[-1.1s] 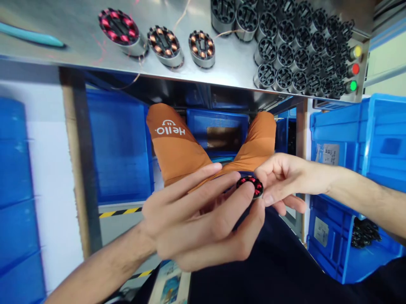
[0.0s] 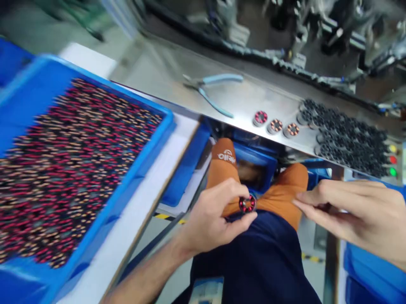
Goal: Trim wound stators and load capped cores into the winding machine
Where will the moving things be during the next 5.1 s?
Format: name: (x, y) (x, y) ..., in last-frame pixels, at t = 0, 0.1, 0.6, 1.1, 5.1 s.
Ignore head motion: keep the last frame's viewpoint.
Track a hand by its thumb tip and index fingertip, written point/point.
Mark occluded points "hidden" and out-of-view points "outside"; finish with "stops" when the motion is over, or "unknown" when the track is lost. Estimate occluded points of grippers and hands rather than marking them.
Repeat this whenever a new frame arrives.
red-wound stator: (247, 203) (239, 205) (200, 214) (209, 188) (270, 203)
blue-handled cutting pliers: (208, 88) (208, 88) (214, 90) (311, 184) (319, 200)
left hand: (251, 210)/(251, 202) (243, 211)/(241, 210) (207, 221)/(202, 222) (217, 186)/(210, 195) (282, 218)/(279, 196)

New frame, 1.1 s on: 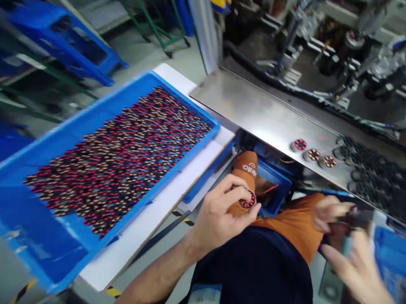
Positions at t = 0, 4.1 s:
red-wound stator: (247, 200) (297, 231)
blue-handled cutting pliers: (352, 224) (357, 243)
left hand: (253, 200)/(249, 207) (309, 251)/(307, 227)
right hand: (318, 230)/(320, 224) (346, 233)/(343, 247)

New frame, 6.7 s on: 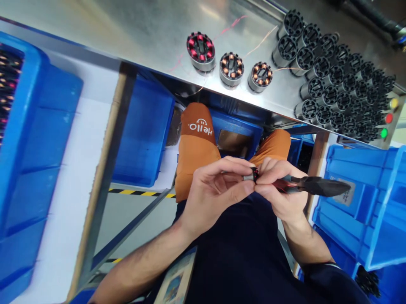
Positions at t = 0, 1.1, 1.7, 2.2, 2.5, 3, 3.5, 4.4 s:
red-wound stator: (251, 175) (232, 168) outside outside hidden hidden hidden hidden
blue-handled cutting pliers: (308, 186) (255, 188) hidden hidden hidden (231, 188) (254, 188) (257, 175)
copper-wound stator: (232, 69) (232, 69) (232, 69) (232, 69) (232, 69) (232, 69) (232, 69) (223, 154)
left hand: (258, 185)/(251, 176) (236, 179)/(231, 173) outside outside outside unknown
right hand: (251, 187)/(255, 184) (253, 185)/(244, 189) unknown

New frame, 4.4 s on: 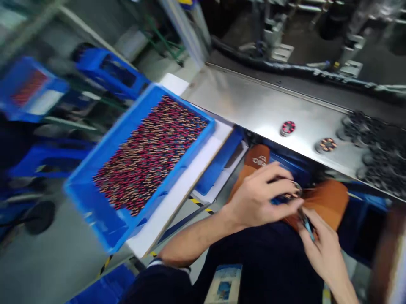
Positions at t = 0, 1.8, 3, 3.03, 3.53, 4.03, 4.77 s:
blue-handled cutting pliers: (305, 221) (352, 223) (395, 253) (395, 253) (358, 250) (318, 230) hidden
copper-wound stator: (292, 191) (316, 221) (332, 232) (333, 232) (310, 196) (308, 202) (178, 188)
right hand: (298, 224)/(292, 210) (307, 231)/(317, 224) (345, 237)/(339, 245) (345, 237)/(339, 246) (323, 236)/(322, 226) (310, 229)/(302, 221) unknown

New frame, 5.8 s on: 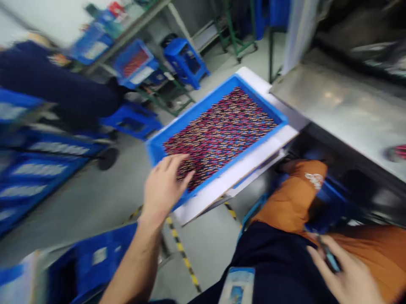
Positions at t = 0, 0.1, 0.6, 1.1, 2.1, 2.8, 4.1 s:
blue-handled cutting pliers: (327, 253) (320, 252) (361, 287) outside outside outside outside
red-wound stator: (398, 153) (398, 153) (389, 150) outside (401, 246) outside outside
left hand: (192, 170)/(190, 157) (223, 162)/(219, 147) (390, 158)/(387, 153) outside outside unknown
right hand: (307, 244)/(308, 238) (312, 249)/(307, 239) (351, 282)/(347, 265) (402, 281)/(397, 248) (383, 260)/(373, 237) outside outside

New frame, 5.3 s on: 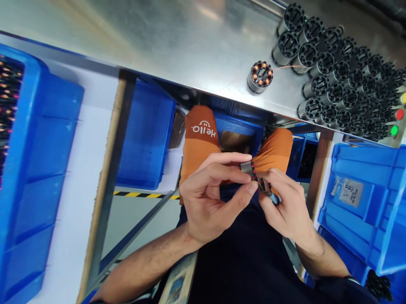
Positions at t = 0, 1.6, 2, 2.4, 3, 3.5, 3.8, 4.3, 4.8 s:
blue-handled cutting pliers: (268, 190) hidden hidden (268, 189) (271, 191) (260, 192) (258, 192) (251, 172) (292, 175)
red-wound stator: (249, 170) outside hidden hidden hidden hidden hidden hidden hidden
copper-wound stator: (260, 77) hidden hidden (268, 79) (246, 174) (229, 184) (227, 185) (236, 191) (257, 179)
left hand: (254, 182)/(249, 183) (1, 288)/outside unknown

